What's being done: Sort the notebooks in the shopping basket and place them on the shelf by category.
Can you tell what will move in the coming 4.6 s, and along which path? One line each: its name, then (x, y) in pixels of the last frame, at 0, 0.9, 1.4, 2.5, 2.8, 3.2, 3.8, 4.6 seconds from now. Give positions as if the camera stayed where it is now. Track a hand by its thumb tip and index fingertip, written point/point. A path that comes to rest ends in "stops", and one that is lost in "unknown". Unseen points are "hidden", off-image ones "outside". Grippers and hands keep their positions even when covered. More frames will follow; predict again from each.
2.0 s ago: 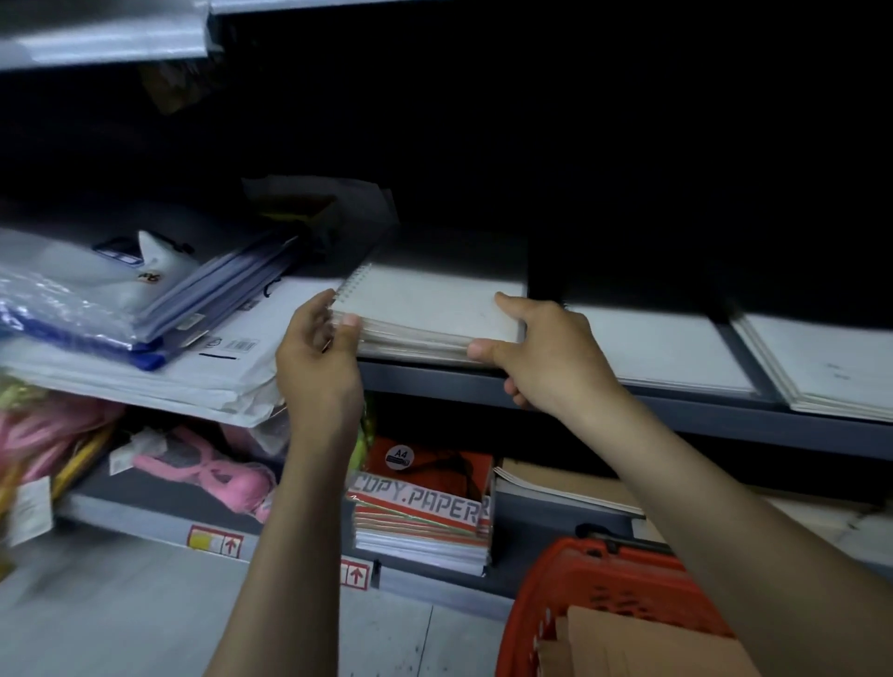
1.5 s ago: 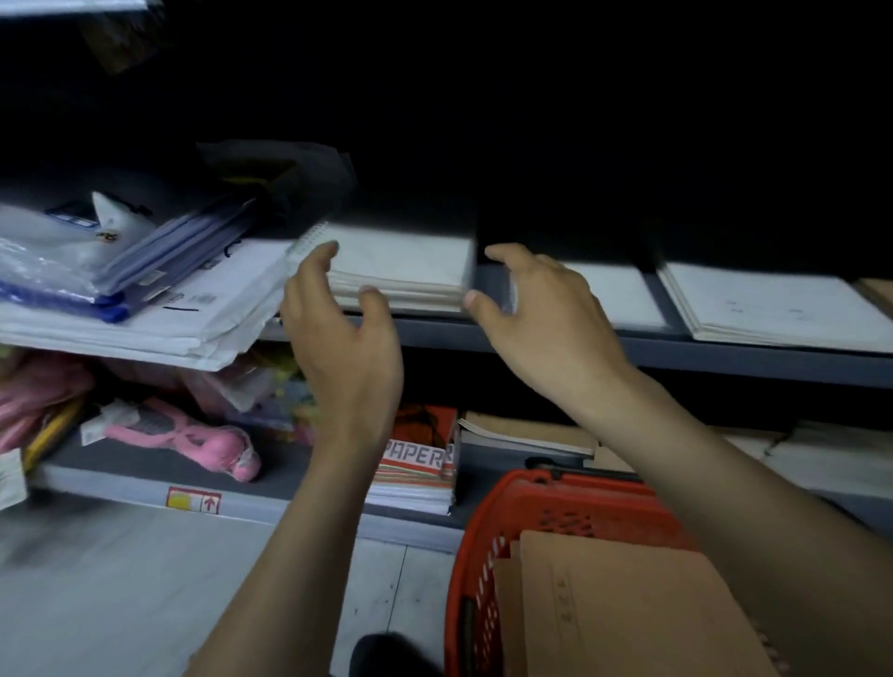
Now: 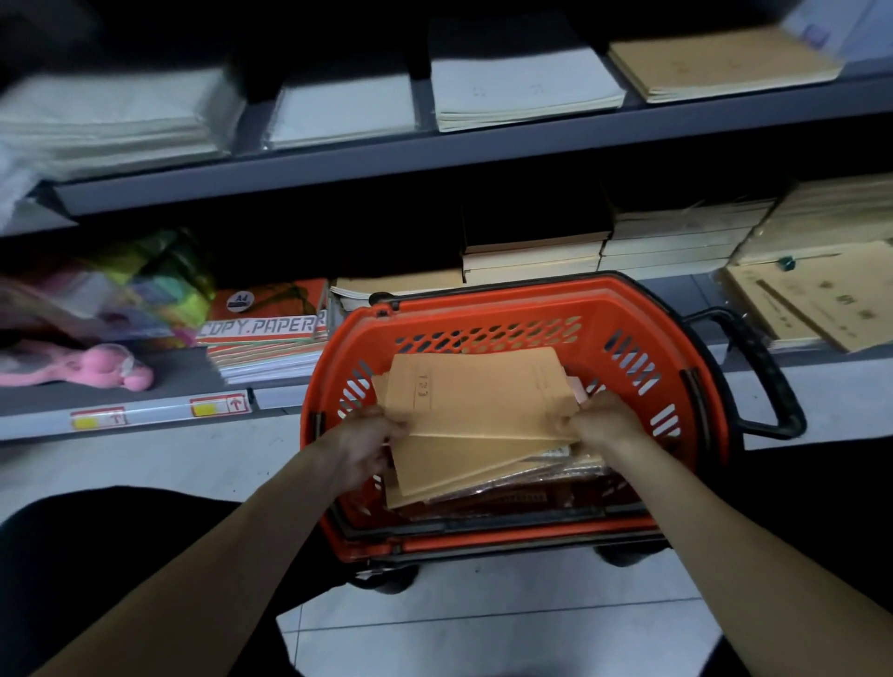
brown kraft notebooks (笔记本): (481, 396) (490, 344) (542, 166) (744, 64) (723, 57) (706, 51) stops
left hand: (413, 433)/(415, 415) (400, 310)/(407, 308) (431, 216)/(425, 189) (715, 102)/(697, 41) (691, 103)/(678, 51) (680, 86)/(666, 78) (644, 101)/(628, 74) (386, 409)/(384, 417)
right hand: (551, 425)/(565, 425) (556, 337)/(617, 242) (627, 212)/(622, 194) (819, 121)/(834, 50) (821, 87)/(850, 48) (798, 80)/(828, 46) (719, 92)/(730, 68) (514, 460)/(496, 417)

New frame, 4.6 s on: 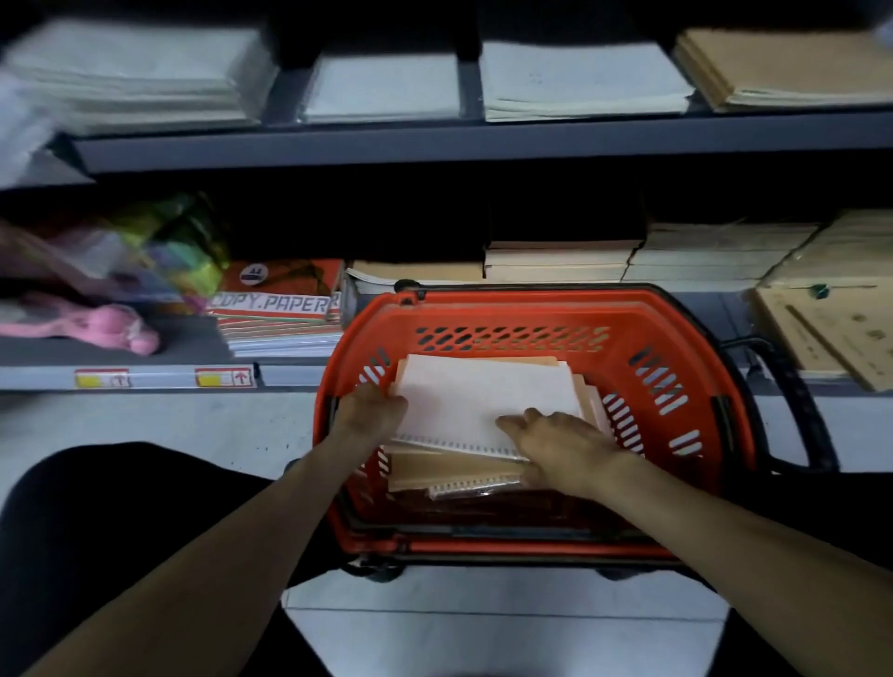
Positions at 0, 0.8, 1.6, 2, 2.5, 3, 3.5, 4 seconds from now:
white spiral notebook in plastic wrap: (486, 403) (478, 412) (401, 119) (227, 71) (197, 69) (184, 55) (158, 48) (158, 48)
brown kraft journals (周记本): (440, 470) (440, 470) (440, 470) (440, 470) (440, 470) (440, 470) (440, 470) (484, 413)
left hand: (396, 403)/(393, 411) (481, 397)/(486, 383) (220, 111)/(227, 63) (30, 29)/(22, 7) outside (10, 46)/outside (179, 115)/(143, 75) (415, 427)/(414, 419)
right hand: (522, 469)/(507, 423) (464, 425)/(466, 409) (397, 127)/(396, 76) (214, 27)/(233, 43) (172, 85)/(237, 15) (176, 68)/(232, 11) (312, 118)/(339, 71) (523, 474)/(528, 423)

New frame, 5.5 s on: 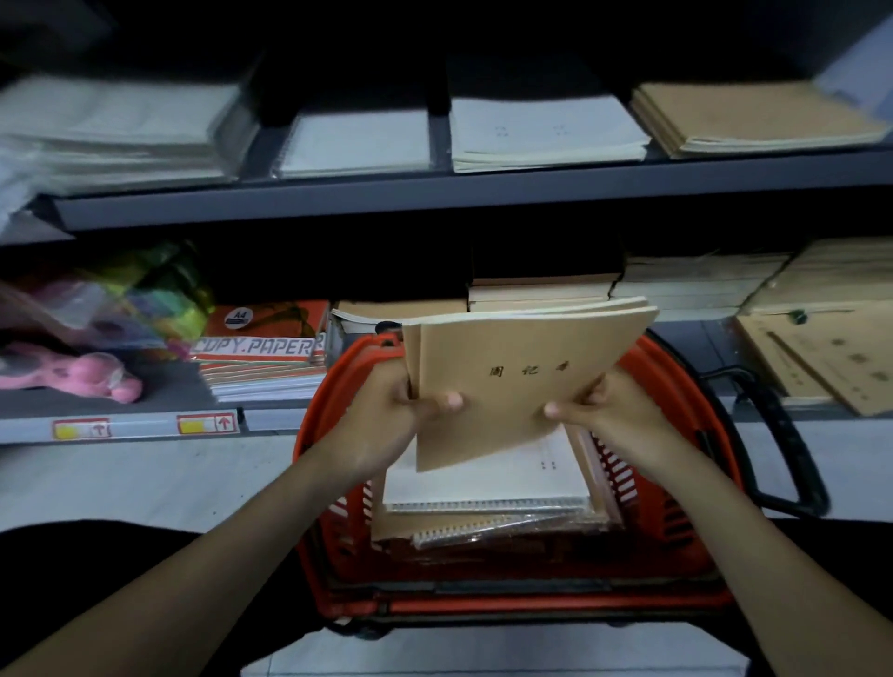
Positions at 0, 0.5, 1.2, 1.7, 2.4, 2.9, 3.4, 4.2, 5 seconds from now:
brown kraft journals (周记本): (509, 384) (491, 363) (674, 123) (709, 171) (719, 115) (720, 115) (731, 103) (748, 99) (748, 99)
white notebook (笔记本): (495, 477) (495, 477) (495, 477) (495, 477) (495, 477) (495, 477) (495, 477) (481, 446) (466, 412)
left hand: (456, 397)/(465, 363) (432, 399)/(432, 351) (611, 110)/(617, 50) (699, 136)/(652, 92) (712, 131)/(697, 78) (706, 136)/(717, 95) (720, 132)/(703, 91) (422, 500)/(435, 461) (442, 492)/(440, 495)
right hand: (539, 413)/(550, 367) (558, 411)/(547, 391) (821, 87)/(834, 53) (835, 226)/(858, 137) (846, 132)/outside (844, 121)/(877, 99) (868, 112)/outside (524, 524)/(515, 472) (522, 415)/(491, 395)

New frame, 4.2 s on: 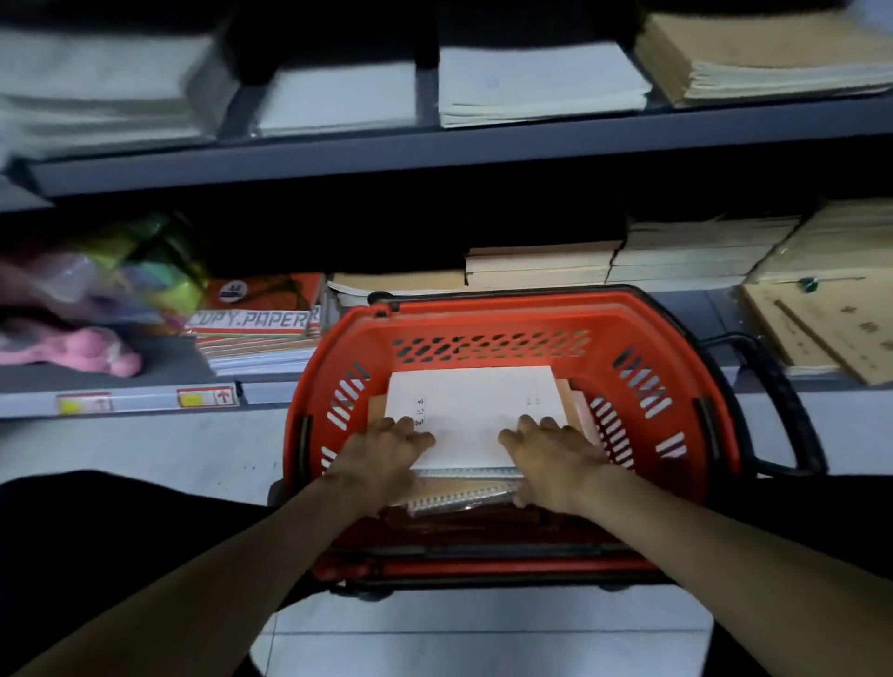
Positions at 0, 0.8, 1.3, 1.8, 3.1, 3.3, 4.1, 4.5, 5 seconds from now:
white notebook (笔记本): (474, 415) (468, 393) (459, 390) (504, 134) (530, 82) (529, 79) (532, 75) (540, 83) (540, 83)
wrapped white spiral notebook with curved mark: (467, 473) (467, 473) (467, 473) (467, 473) (467, 473) (467, 473) (467, 473) (467, 473) (466, 404)
left hand: (417, 469)/(431, 431) (437, 460)/(435, 464) (427, 390)/(437, 363) (430, 139)/(416, 82) (462, 94)/(442, 47) (455, 100)/(439, 52) (457, 109)/(446, 60) (460, 108)/(430, 59) (435, 474)/(453, 416)
right hand: (519, 491)/(510, 442) (517, 384)/(487, 364) (477, 394)/(490, 329) (576, 182)/(563, 146) (628, 80)/(623, 52) (624, 92)/(620, 58) (617, 99)/(651, 45) (622, 100)/(649, 49) (466, 448)/(470, 404)

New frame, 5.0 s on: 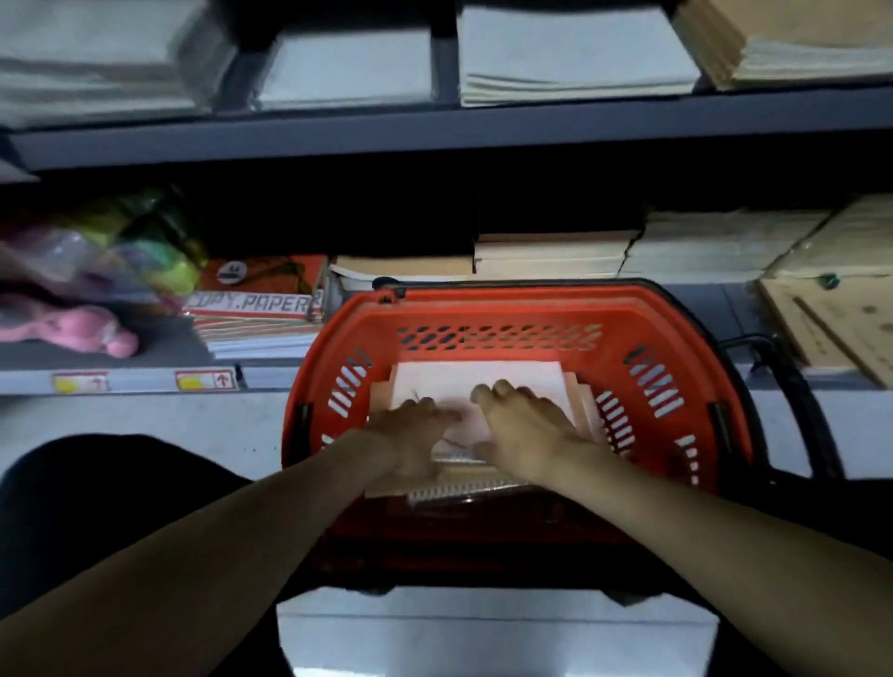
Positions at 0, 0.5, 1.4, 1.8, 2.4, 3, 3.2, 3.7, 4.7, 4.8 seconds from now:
wrapped white spiral notebook with curved mark: (474, 402) (468, 392) (520, 416) (503, 260) outside (131, 46) (119, 33) (113, 6) hidden hidden
brown kraft English exercise books (英语簿): (460, 475) (460, 475) (460, 475) (460, 475) (460, 475) (460, 475) (460, 475) (460, 475) (460, 475) (475, 443)
left hand: (439, 469)/(458, 409) (455, 487)/(455, 456) (478, 383)/(488, 370) (434, 238)/(455, 206) outside outside outside outside (418, 502)/(462, 443) (412, 488)/(466, 437)
right hand: (472, 446)/(478, 399) (488, 423)/(479, 398) (539, 386)/(558, 329) (574, 296)/(567, 240) (269, 45)/outside (79, 72)/outside (65, 55)/outside (63, 23)/outside (523, 449)/(519, 419) (517, 455)/(509, 416)

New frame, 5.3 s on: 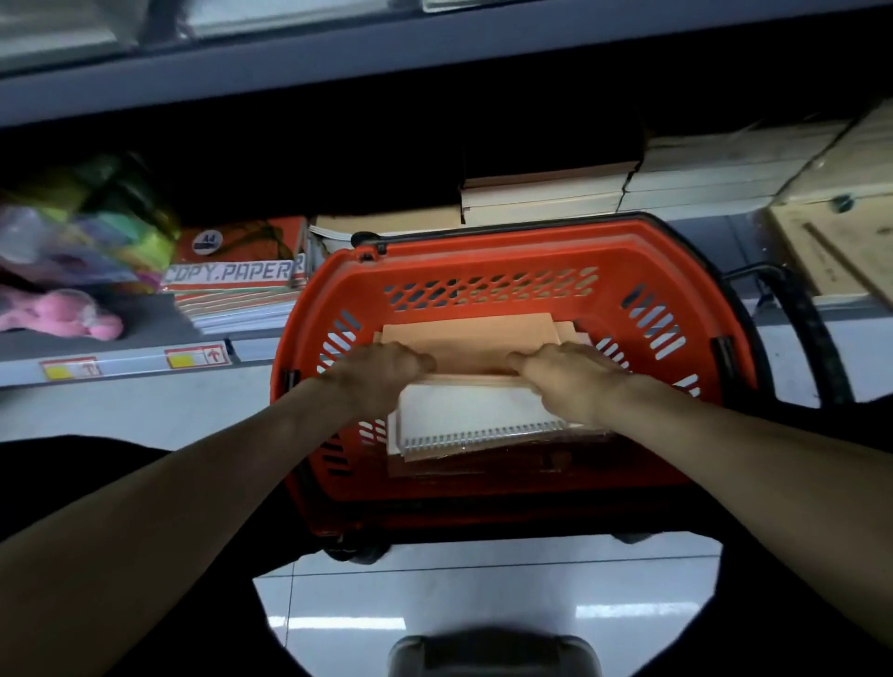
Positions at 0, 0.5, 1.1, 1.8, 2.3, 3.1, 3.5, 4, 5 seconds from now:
brown kraft English exercise books (英语簿): (472, 349) (415, 364) (477, 250) (462, 174) outside outside outside outside outside
left hand: (384, 373)/(437, 359) (449, 346)/(441, 359) (423, 319)/(440, 280) (408, 286)/(418, 251) (448, 57)/(445, 17) outside outside outside outside
right hand: (555, 375)/(504, 356) (468, 415)/(467, 403) (525, 303)/(525, 276) (540, 252)/(538, 233) (673, 10)/outside outside outside outside outside

